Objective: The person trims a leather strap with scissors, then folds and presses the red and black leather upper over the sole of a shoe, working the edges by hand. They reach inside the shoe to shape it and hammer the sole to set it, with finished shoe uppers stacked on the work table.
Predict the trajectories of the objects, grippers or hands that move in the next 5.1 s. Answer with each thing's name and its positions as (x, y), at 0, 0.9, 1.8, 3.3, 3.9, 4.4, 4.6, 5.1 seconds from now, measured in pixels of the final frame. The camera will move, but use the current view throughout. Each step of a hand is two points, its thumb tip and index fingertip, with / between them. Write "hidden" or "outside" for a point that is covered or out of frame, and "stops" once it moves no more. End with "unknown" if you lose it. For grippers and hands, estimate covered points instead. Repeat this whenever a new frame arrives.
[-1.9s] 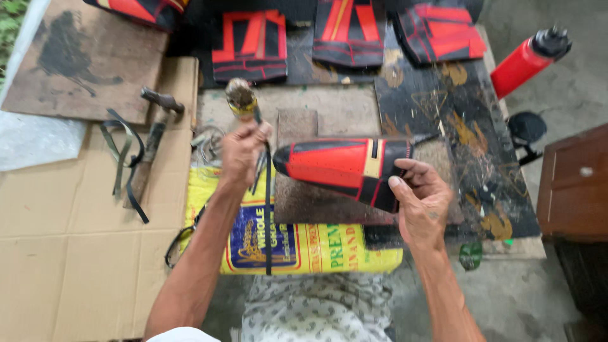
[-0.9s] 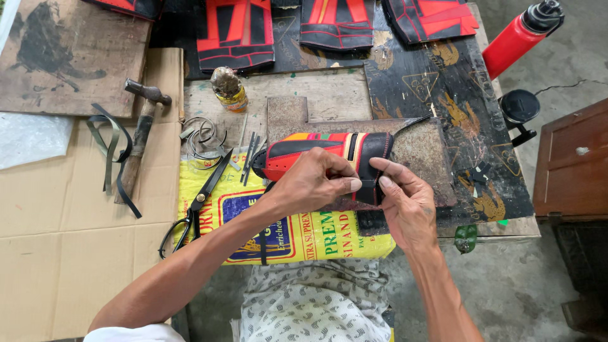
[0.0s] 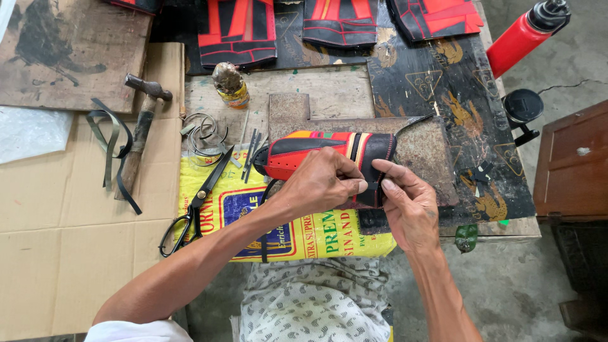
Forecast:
red and black leather upper: (328, 161) (330, 161) (338, 166) (344, 162) (351, 149) stops
long black leather strap: (266, 199) (264, 200) (261, 230) (269, 194) (277, 176) stops
left hand: (364, 187)/(359, 186) (364, 186)/(362, 182) (335, 174)/(333, 169) (299, 159)/(290, 152) (304, 147)/(294, 145) (308, 150)/(300, 147) stops
right hand: (386, 183)/(378, 163) (378, 186)/(380, 161) (382, 182)/(389, 161) (377, 176)/(390, 143) (374, 175)/(384, 151) (361, 184)/(369, 156) (352, 186)/(365, 155) (338, 184)/(347, 151)

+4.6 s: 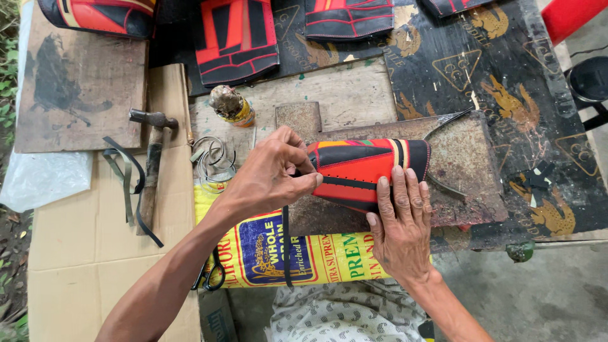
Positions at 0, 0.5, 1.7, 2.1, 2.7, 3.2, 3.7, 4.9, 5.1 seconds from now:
red and black leather upper: (366, 172) (367, 170) (358, 169) (357, 168) (356, 166) (359, 165) (358, 174) (331, 264) (331, 264)
long black leather strap: (285, 214) (285, 216) (277, 215) (278, 212) (278, 210) (277, 208) (277, 211) (369, 287) (367, 286)
left hand: (317, 182)/(308, 177) (317, 184)/(309, 174) (292, 178)/(288, 176) (286, 171)/(282, 173) (284, 172)/(284, 169) (290, 170)/(292, 167) (293, 174)/(293, 172) (338, 296)/(327, 290) (336, 294)/(327, 289)
right hand: (372, 212)/(384, 177) (355, 213)/(362, 176) (328, 192)/(324, 163) (330, 191)/(326, 162) (330, 191)/(326, 161) (378, 202)/(386, 167) (298, 186)/(299, 141) (364, 299)/(371, 252) (365, 298)/(370, 252)

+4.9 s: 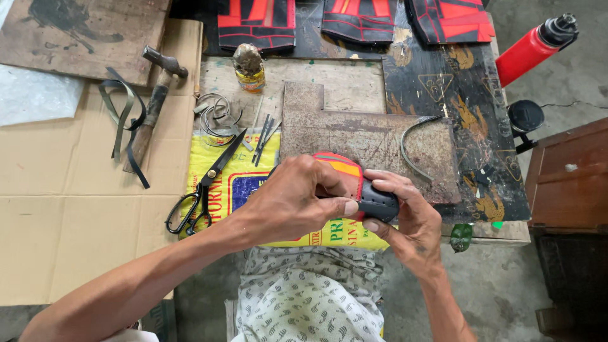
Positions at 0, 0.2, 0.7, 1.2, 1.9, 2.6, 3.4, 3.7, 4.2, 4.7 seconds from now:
red and black leather upper: (342, 190) (340, 193) (340, 193) (335, 196) (326, 187) stops
long black leather strap: (372, 209) (369, 211) (364, 212) (360, 215) (346, 210) (332, 211) (311, 206) (310, 205) (309, 203) (292, 198)
left hand: (350, 209)/(337, 210) (348, 209)/(337, 210) (338, 204)/(337, 202) (334, 206)/(334, 213) (340, 208)/(333, 210) (312, 205)/(302, 208) (280, 204)/(275, 199) (283, 204)/(275, 196) (284, 199)/(277, 193) (284, 202)/(276, 200)
right hand: (362, 226)/(376, 184) (360, 230)/(372, 188) (360, 236)/(371, 191) (355, 236)/(376, 189) (360, 227)/(353, 202) (359, 227)/(349, 206) (340, 231)/(336, 198) (341, 232)/(336, 200) (335, 234)/(330, 198) (307, 235)/(298, 193)

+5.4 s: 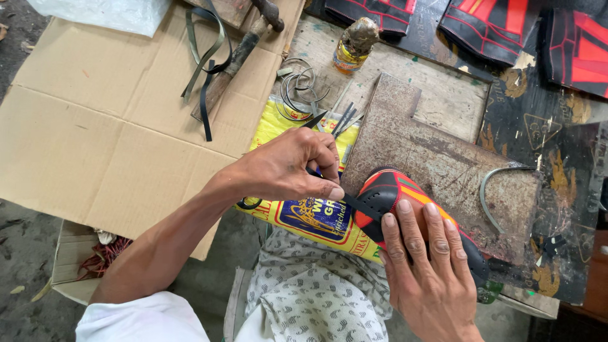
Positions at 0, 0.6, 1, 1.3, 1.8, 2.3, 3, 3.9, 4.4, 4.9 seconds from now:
red and black leather upper: (418, 223) (415, 222) (417, 222) (438, 227) (418, 177) (430, 199) (427, 195) (417, 190) stops
long black leather strap: (361, 206) (363, 210) (382, 220) (428, 232) (478, 218) (483, 250) (463, 231) (458, 231) (427, 215) (424, 208)
left hand: (337, 201)/(328, 187) (343, 203)/(322, 188) (355, 201)/(333, 192) (369, 198)/(353, 192) (505, 212)/(478, 206) (480, 239)/(461, 238) (444, 220)/(426, 215) (436, 217)/(429, 214) (411, 200)/(407, 198) (412, 197)/(404, 194)
right hand: (385, 252)/(388, 215) (380, 251)/(382, 214) (399, 267)/(415, 229) (495, 290)/(497, 249) (470, 214)/(477, 194) (454, 253)/(486, 214) (452, 254)/(483, 214) (453, 247)/(482, 218) (442, 252)/(449, 221) (429, 245)/(441, 214)

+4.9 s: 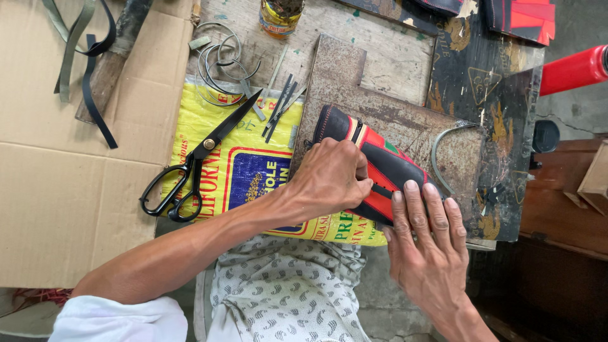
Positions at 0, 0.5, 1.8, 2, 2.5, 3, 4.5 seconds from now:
long black leather strap: (382, 191) (357, 180) (336, 172) (335, 172) (328, 169) stops
left hand: (368, 182)/(360, 178) (336, 168)/(330, 163) (323, 166)/(320, 161) (323, 167)/(320, 160) (311, 161)/(312, 164) (310, 161)/(312, 164) (290, 142)/(280, 117)
right hand: (390, 228)/(399, 195) (371, 221)/(381, 184) (338, 216)/(351, 172) (336, 217)/(347, 174) unknown

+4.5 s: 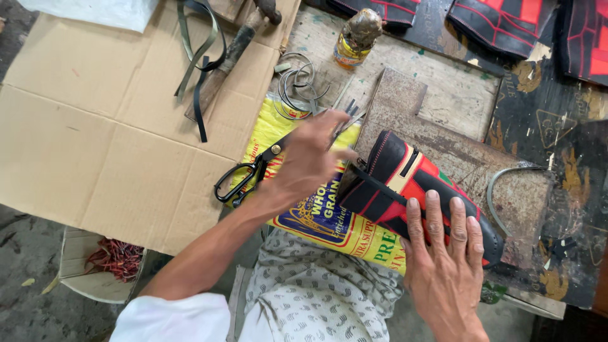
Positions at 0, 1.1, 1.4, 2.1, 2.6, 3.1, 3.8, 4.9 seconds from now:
long black leather strap: (378, 185) (379, 181) (382, 179) (383, 180) (385, 181) (385, 180) (389, 183) (395, 192)
large black scissors: (266, 157) (267, 212) (296, 223) (319, 225) (319, 232) (319, 235) (315, 229) (257, 166)
left hand: (346, 156)/(340, 133) (243, 256)/(258, 238) (289, 274)/(281, 251) (306, 270)/(306, 244) (308, 275)/(313, 262) (308, 281)/(319, 265) (305, 277)/(312, 259) (382, 173)/(378, 146)

